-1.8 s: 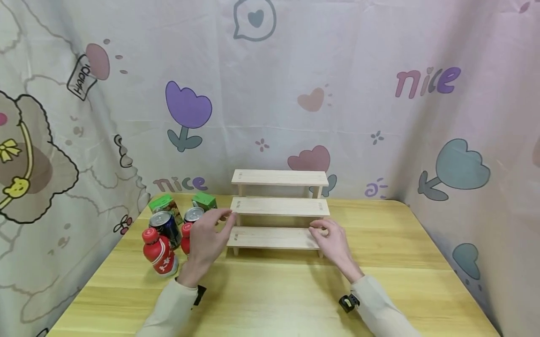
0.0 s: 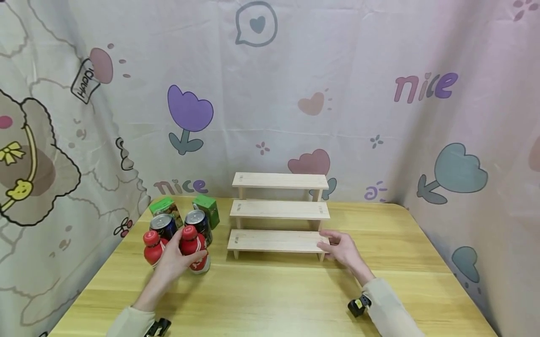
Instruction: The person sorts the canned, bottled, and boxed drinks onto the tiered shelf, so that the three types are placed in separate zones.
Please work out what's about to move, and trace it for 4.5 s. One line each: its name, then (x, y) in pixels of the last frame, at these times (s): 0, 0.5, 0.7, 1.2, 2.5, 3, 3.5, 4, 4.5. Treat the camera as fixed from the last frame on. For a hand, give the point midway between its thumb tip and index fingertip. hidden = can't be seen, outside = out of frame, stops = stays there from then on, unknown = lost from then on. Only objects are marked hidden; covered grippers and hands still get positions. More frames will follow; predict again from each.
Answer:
red drink bottle: (196, 251) (197, 250) (199, 248) (200, 236) (236, 203) (249, 190) (259, 183) (267, 174) (277, 166)
left hand: (189, 240) (191, 241) (192, 239) (196, 226) (230, 192) (244, 177) (257, 169) (265, 161) (276, 155)

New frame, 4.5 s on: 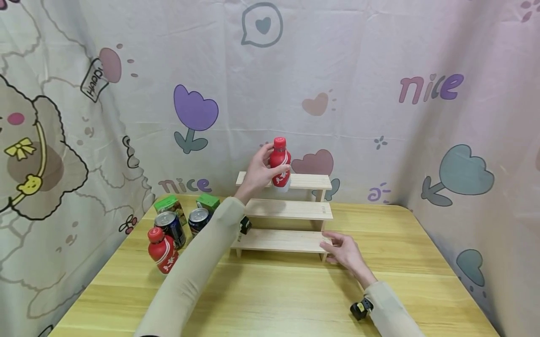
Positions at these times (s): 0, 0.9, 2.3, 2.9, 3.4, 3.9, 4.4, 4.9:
red drink bottle: (281, 165) (288, 159) stops
left hand: (280, 154) (288, 145) (291, 145) (290, 146) (280, 149) (268, 159) (252, 172) (232, 183)

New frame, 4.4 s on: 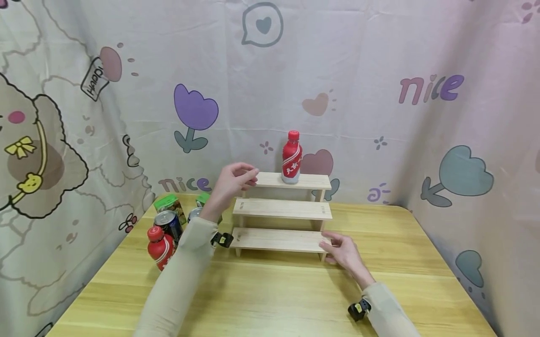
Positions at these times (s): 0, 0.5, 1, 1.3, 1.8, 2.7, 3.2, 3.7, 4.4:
red drink bottle: (161, 249) (161, 249) (161, 249) (161, 249) (161, 249) (161, 249) (168, 248) (168, 247) (175, 236)
left hand: (251, 171) (232, 182) (211, 192) (198, 197) (171, 207) (153, 239) (156, 247) (159, 249) (164, 228)

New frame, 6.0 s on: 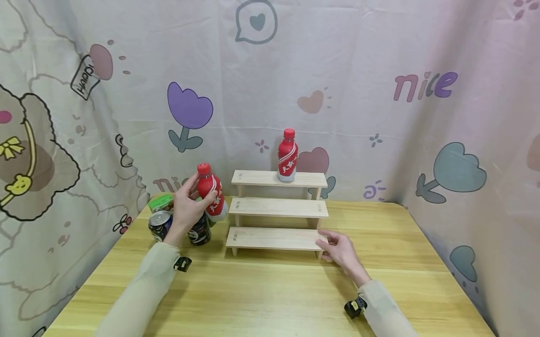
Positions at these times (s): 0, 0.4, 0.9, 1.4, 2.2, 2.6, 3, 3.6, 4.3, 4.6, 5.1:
red drink bottle: (212, 194) (221, 182) (230, 178) (241, 167) (257, 159) (261, 159) (264, 158) stops
left hand: (201, 181) (212, 171) (222, 167) (235, 155) (254, 147) (257, 146) (260, 144) (262, 143) (262, 143) (258, 144) (244, 149)

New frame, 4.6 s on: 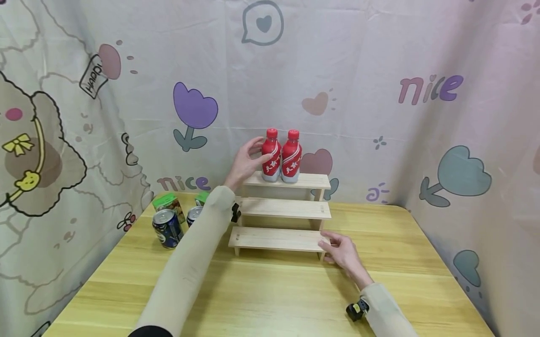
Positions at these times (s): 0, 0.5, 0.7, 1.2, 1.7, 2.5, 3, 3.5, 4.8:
dark blue drink can: (195, 218) (195, 218) (195, 218) (195, 218) (195, 218) (195, 218) (195, 218) (204, 222) (214, 216)
left hand: (262, 145) (249, 149) (244, 152) (231, 155) (218, 169) (204, 197) (194, 202) (194, 211) (195, 207)

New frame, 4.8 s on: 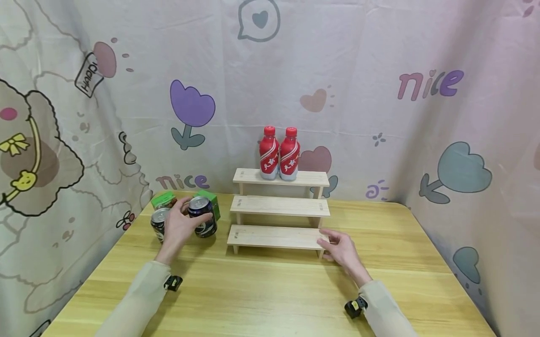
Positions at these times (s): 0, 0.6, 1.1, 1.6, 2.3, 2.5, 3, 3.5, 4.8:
dark blue drink can: (202, 217) (210, 205) (224, 202) (243, 200) (262, 195) (266, 195) (277, 195) (288, 194) (289, 191)
left hand: (193, 206) (204, 192) (220, 189) (239, 188) (259, 186) (263, 185) (275, 184) (287, 184) (287, 180)

